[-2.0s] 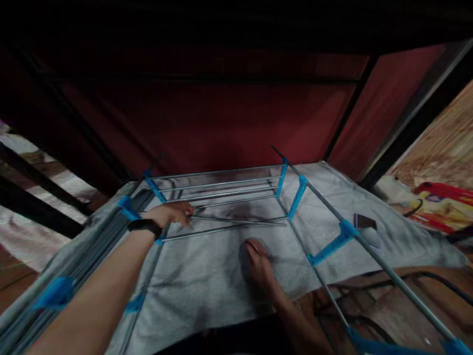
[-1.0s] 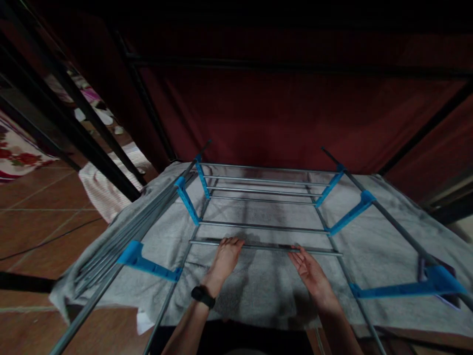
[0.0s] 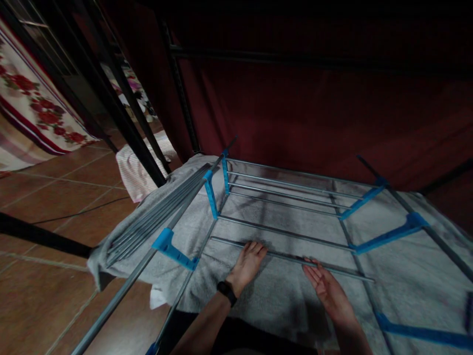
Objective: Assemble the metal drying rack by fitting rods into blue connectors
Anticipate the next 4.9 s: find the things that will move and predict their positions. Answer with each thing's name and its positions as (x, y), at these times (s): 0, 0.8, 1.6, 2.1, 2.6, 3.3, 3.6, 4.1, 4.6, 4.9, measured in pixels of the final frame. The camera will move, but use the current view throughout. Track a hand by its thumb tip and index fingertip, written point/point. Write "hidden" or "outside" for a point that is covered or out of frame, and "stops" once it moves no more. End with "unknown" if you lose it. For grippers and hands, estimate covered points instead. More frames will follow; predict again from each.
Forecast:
left hand: (257, 257)/(268, 251) (259, 256)/(267, 249) (246, 298)/(260, 281) unknown

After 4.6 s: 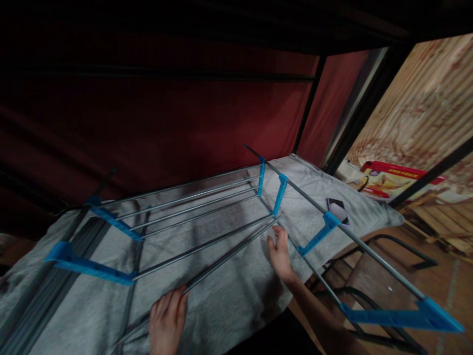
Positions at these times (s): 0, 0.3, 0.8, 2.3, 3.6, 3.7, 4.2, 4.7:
silver metal rod: (217, 264) (219, 265) (214, 263) (224, 261) (225, 261) (226, 261) (222, 260) (210, 258)
left hand: (185, 300)/(188, 292) (187, 301)/(188, 293) (184, 294)/(186, 284) (193, 284)/(200, 276) (206, 281)/(210, 269) (205, 281)/(211, 268) (204, 278)/(211, 266) (200, 269)/(204, 261)
right hand: (270, 238)/(271, 230) (272, 230)/(273, 231) (268, 225)/(268, 226) (274, 234)/(274, 232) (272, 235)/(273, 234) (272, 234)/(273, 234) (272, 234)/(273, 232) (268, 226)/(269, 226)

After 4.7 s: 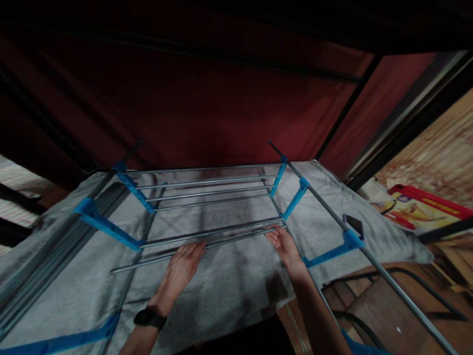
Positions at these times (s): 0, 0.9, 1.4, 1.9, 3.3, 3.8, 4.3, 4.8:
silver metal rod: (213, 245) (216, 236) stops
left hand: (201, 253)/(206, 246) (211, 244)/(212, 236) (210, 241)/(212, 234) (213, 241)/(216, 233) (215, 240)/(218, 234) (215, 241)/(218, 234) (215, 239)/(219, 232) (209, 244)/(220, 234)
right hand: (275, 228)/(276, 227) (276, 215)/(276, 215) (276, 216)/(277, 215) (292, 219)/(294, 211) (286, 219)/(290, 208) unknown

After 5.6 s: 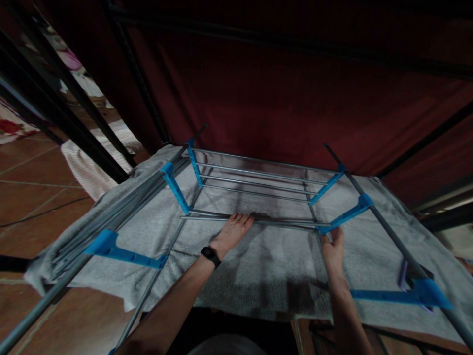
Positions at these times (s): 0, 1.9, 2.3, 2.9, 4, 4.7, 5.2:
left hand: (244, 226)/(253, 221) (247, 219)/(255, 214) (244, 217)/(255, 213) (246, 217)/(254, 213) (184, 209)/(179, 209) (188, 208)/(177, 206) (187, 210)/(184, 205)
right hand: (322, 234)/(333, 223) (320, 233)/(331, 223) (322, 238)/(338, 228) (276, 226)/(269, 212) (274, 224)/(266, 218) (215, 219)/(206, 211) (192, 214)/(188, 211)

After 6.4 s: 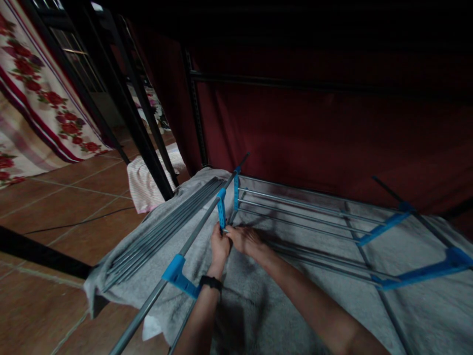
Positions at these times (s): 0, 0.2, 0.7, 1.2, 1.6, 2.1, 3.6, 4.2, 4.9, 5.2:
right hand: (228, 236)/(226, 235) (228, 236)/(226, 235) (227, 233)/(227, 232) (226, 235)/(225, 230) (227, 235)/(224, 231) (229, 231)/(224, 228) (228, 232)/(227, 231) (244, 234)/(243, 235) stops

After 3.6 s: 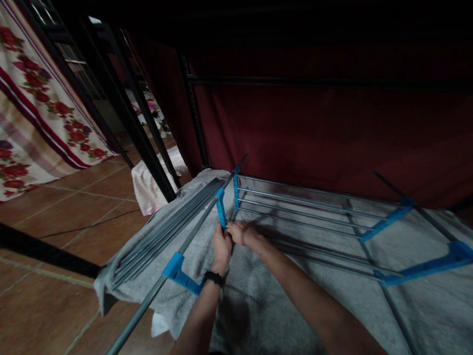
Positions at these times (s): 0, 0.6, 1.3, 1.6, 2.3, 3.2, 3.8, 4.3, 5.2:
silver metal rod: (299, 248) (299, 247) (299, 247) (298, 247) (295, 244) (291, 242) (292, 242) stops
right hand: (228, 232)/(228, 230) (244, 233)/(244, 234) (242, 234)/(244, 233) (242, 235)/(243, 232) (333, 256)/(328, 248) (328, 253)/(325, 250) (328, 253)/(326, 251) (327, 253)/(326, 251) (310, 287)/(305, 271)

